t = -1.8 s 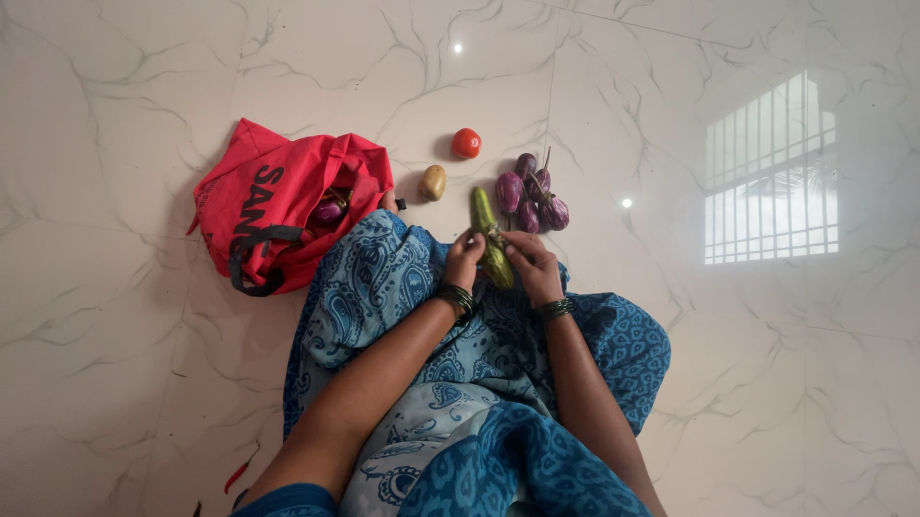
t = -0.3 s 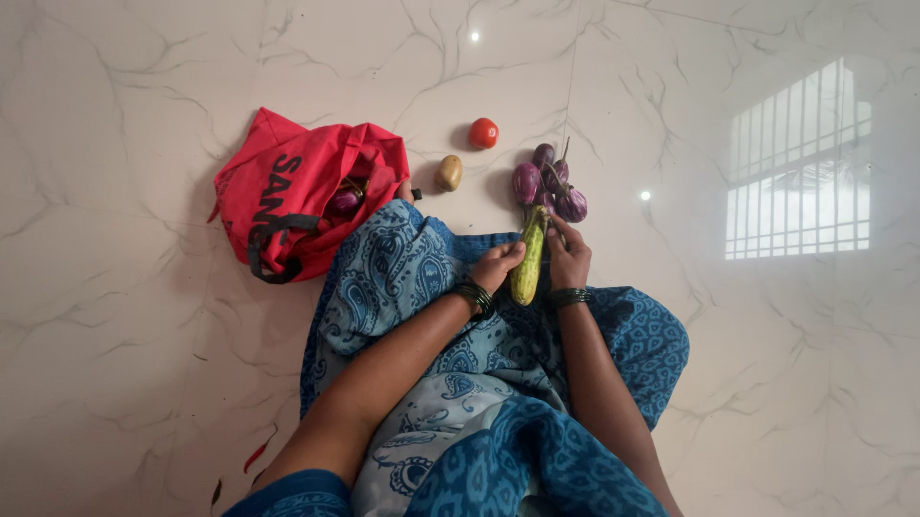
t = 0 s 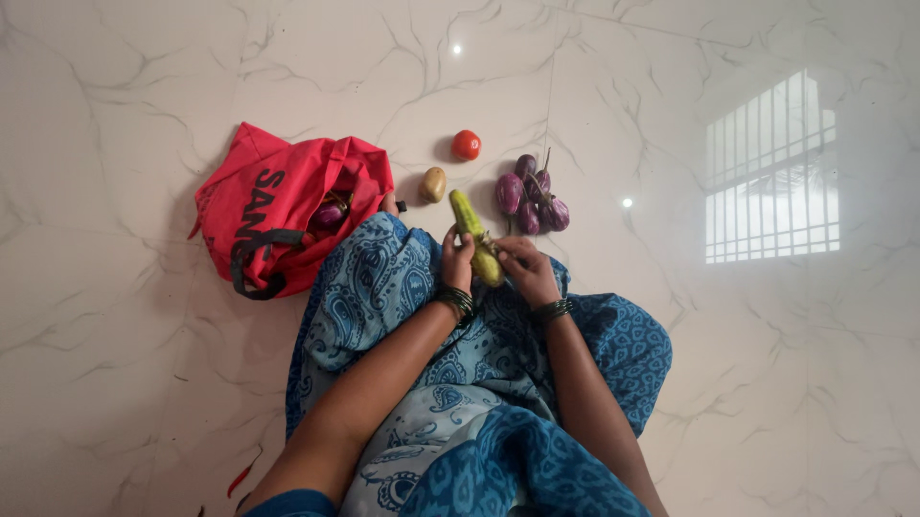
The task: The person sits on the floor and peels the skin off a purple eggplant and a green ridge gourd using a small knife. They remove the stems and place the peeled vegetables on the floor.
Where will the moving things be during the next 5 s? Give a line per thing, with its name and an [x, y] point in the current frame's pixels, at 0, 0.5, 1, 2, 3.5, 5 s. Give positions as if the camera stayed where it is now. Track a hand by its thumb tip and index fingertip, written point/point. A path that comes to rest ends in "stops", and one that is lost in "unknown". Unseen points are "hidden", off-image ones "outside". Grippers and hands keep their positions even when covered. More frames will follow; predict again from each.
green gourd: [476, 238] [508, 261] [450, 236] [453, 240] [500, 268] [465, 243]
small peeling knife: [492, 247] [526, 233] [475, 260] [476, 261] [518, 238] [482, 263]
left hand: [470, 235]/[467, 224] [506, 244]/[510, 245] [438, 228]/[446, 222] [450, 226]/[457, 225] [499, 255]/[504, 250] [464, 234]/[465, 231]
right hand: [501, 255]/[496, 244] [528, 241]/[528, 228] [481, 268]/[476, 254] [483, 269]/[479, 256] [521, 244]/[519, 227] [489, 270]/[483, 258]

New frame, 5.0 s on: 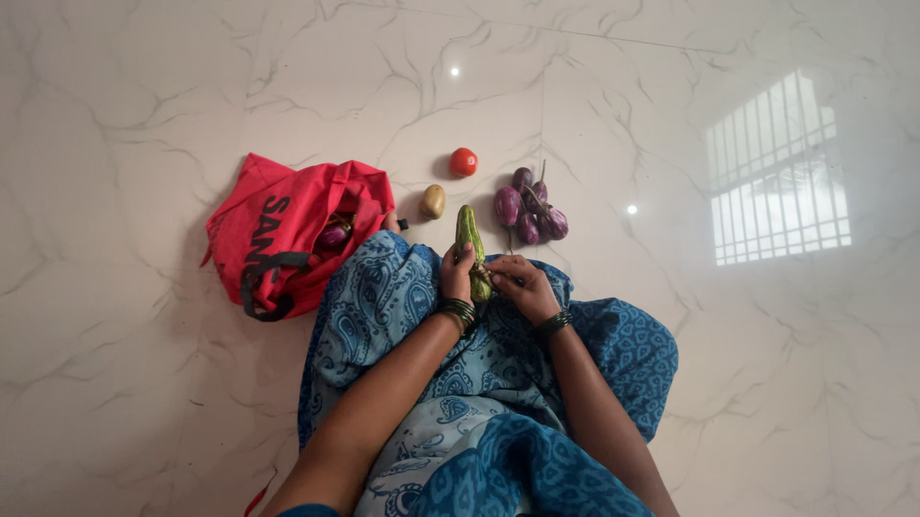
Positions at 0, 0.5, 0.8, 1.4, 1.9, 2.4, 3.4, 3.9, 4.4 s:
green gourd: [471, 254] [515, 275] [455, 247] [514, 281] [468, 255] [510, 278] [499, 260] [483, 265] [483, 252]
small peeling knife: [489, 273] [528, 247] [477, 273] [529, 249] [486, 277] [525, 245] [514, 250] [494, 257] [501, 259]
left hand: [470, 245]/[472, 242] [513, 268]/[516, 261] [447, 243]/[452, 235] [508, 261]/[516, 269] [458, 244]/[468, 243] [504, 261]/[513, 263] [491, 246]/[498, 245] [474, 245]/[485, 250] [472, 243]/[485, 243]
right hand: [496, 280]/[489, 268] [531, 253]/[530, 238] [486, 282]/[479, 269] [533, 253]/[533, 239] [493, 285]/[487, 273] [528, 251]/[527, 237] [519, 259]/[515, 247] [499, 265]/[498, 251] [508, 268]/[503, 256]

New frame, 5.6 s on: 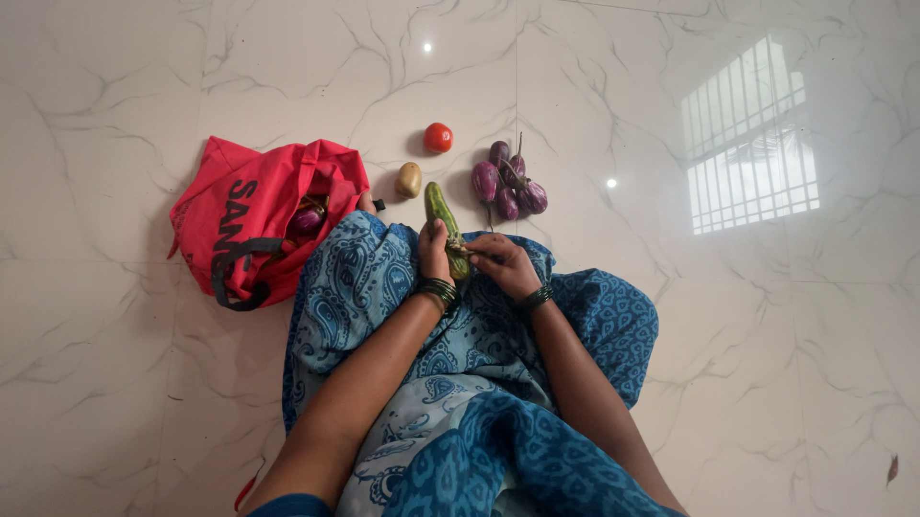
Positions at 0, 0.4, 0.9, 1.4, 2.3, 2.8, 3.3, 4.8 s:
green gourd: [447, 231] [504, 260] [435, 231] [495, 255] [461, 239] [480, 251] [456, 238] [481, 259]
small peeling knife: [464, 250] [530, 221] [456, 258] [515, 222] [473, 247] [488, 234] [473, 258] [500, 224]
left hand: [438, 218]/[444, 214] [502, 242]/[510, 243] [418, 222]/[426, 214] [488, 237]/[494, 248] [446, 228]/[457, 226] [469, 237]/[480, 238] [440, 228]/[452, 225] [478, 239]/[487, 242]
right hand: [472, 261]/[468, 246] [528, 225]/[527, 210] [464, 268]/[456, 255] [516, 230]/[516, 217] [479, 255]/[475, 244] [494, 242]/[490, 229] [479, 264]/[472, 251] [503, 233]/[499, 220]

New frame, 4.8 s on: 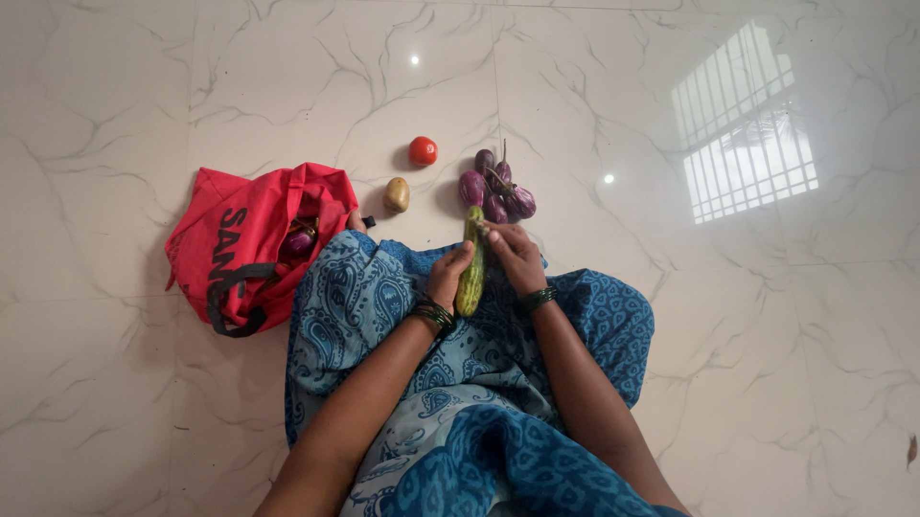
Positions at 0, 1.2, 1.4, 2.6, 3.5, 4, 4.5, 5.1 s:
green gourd: [471, 266] [428, 246] [443, 252] [487, 266] [488, 270] [437, 241] [483, 271] [440, 239]
small peeling knife: [486, 230] [451, 269] [458, 266] [512, 222] [510, 216] [455, 257] [508, 217] [458, 253]
left hand: [467, 246]/[477, 248] [408, 239]/[421, 232] [428, 237]/[439, 232] [480, 248]/[490, 244] [482, 250]/[493, 246] [419, 228]/[436, 224] [478, 246]/[490, 251] [425, 230]/[433, 218]
right hand: [490, 238]/[485, 225] [460, 278]/[451, 262] [464, 273]/[457, 258] [508, 230]/[519, 218] [510, 228]/[514, 213] [460, 280]/[454, 260] [509, 223]/[507, 217] [463, 273]/[459, 257]

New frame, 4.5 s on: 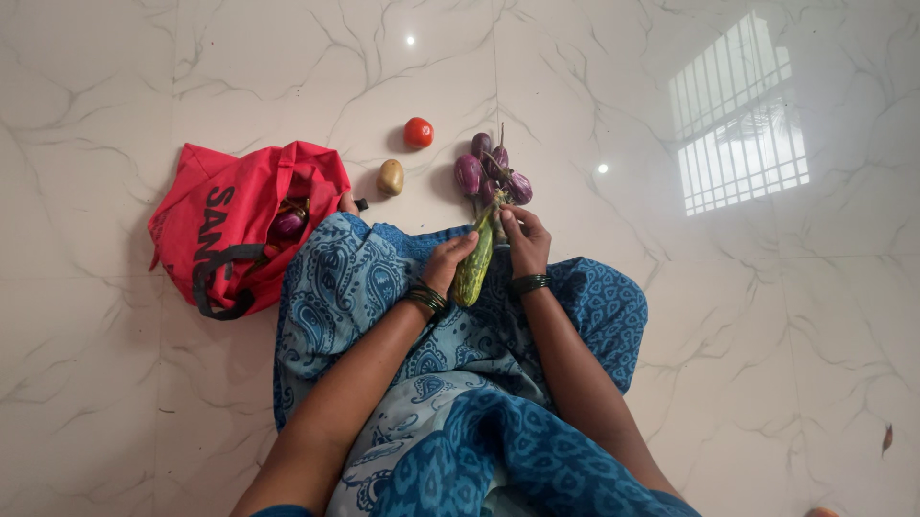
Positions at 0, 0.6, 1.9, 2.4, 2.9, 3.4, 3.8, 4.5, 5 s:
green gourd: [476, 260] [433, 227] [487, 264] [422, 231] [478, 252] [442, 234] [468, 246] [442, 228] [466, 239]
small peeling knife: [503, 207] [452, 241] [512, 202] [443, 247] [498, 207] [454, 237] [486, 205] [460, 225] [471, 220]
left hand: [472, 235]/[484, 241] [418, 217]/[427, 204] [485, 247]/[490, 244] [412, 221]/[425, 219] [469, 238]/[481, 243] [430, 219]/[444, 221] [464, 230]/[476, 232] [416, 214]/[448, 217] [452, 224]/[468, 216]
right hand: [504, 214]/[502, 207] [456, 261]/[452, 245] [509, 212]/[512, 202] [450, 263]/[445, 248] [496, 221]/[495, 208] [460, 255]/[456, 243] [486, 224]/[488, 207] [458, 237]/[456, 219] [475, 237]/[475, 219]

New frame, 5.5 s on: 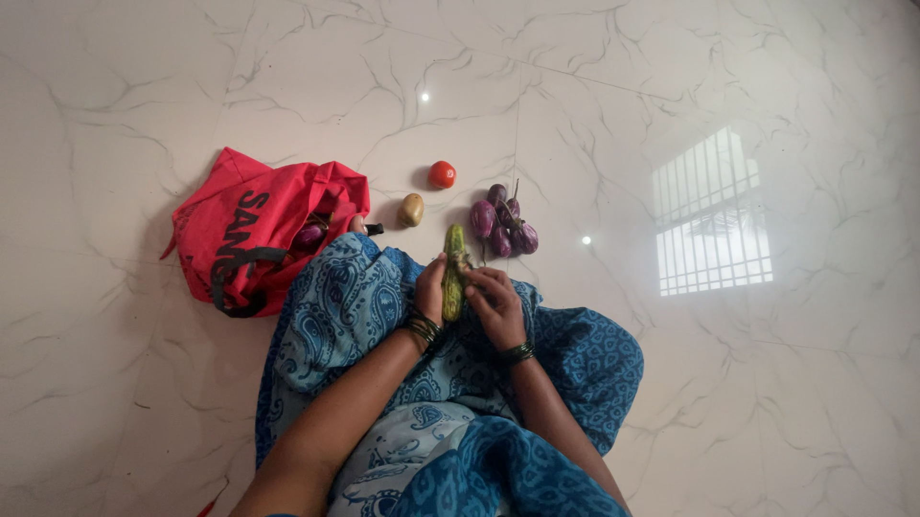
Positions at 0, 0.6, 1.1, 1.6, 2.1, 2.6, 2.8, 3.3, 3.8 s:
green gourd: [453, 274] [477, 306] [435, 278] [485, 314] [433, 267] [457, 278] [470, 299] [437, 262] [481, 297]
small peeling knife: [466, 266] [503, 264] [451, 296] [506, 265] [453, 295] [465, 285] [500, 264] [453, 292] [520, 266]
left hand: [440, 256]/[456, 258] [480, 281]/[489, 291] [422, 261]/[436, 262] [480, 287]/[490, 287] [413, 254]/[423, 248] [444, 256]/[460, 262] [468, 270]/[478, 282] [416, 250]/[431, 240] [474, 279]/[486, 284]
right hand: [470, 292]/[469, 275] [506, 277]/[507, 263] [459, 310]/[453, 297] [511, 276]/[510, 265] [458, 308]/[451, 296] [471, 297]/[467, 287] [504, 275]/[504, 263] [454, 307]/[451, 288] [516, 270]/[523, 252]

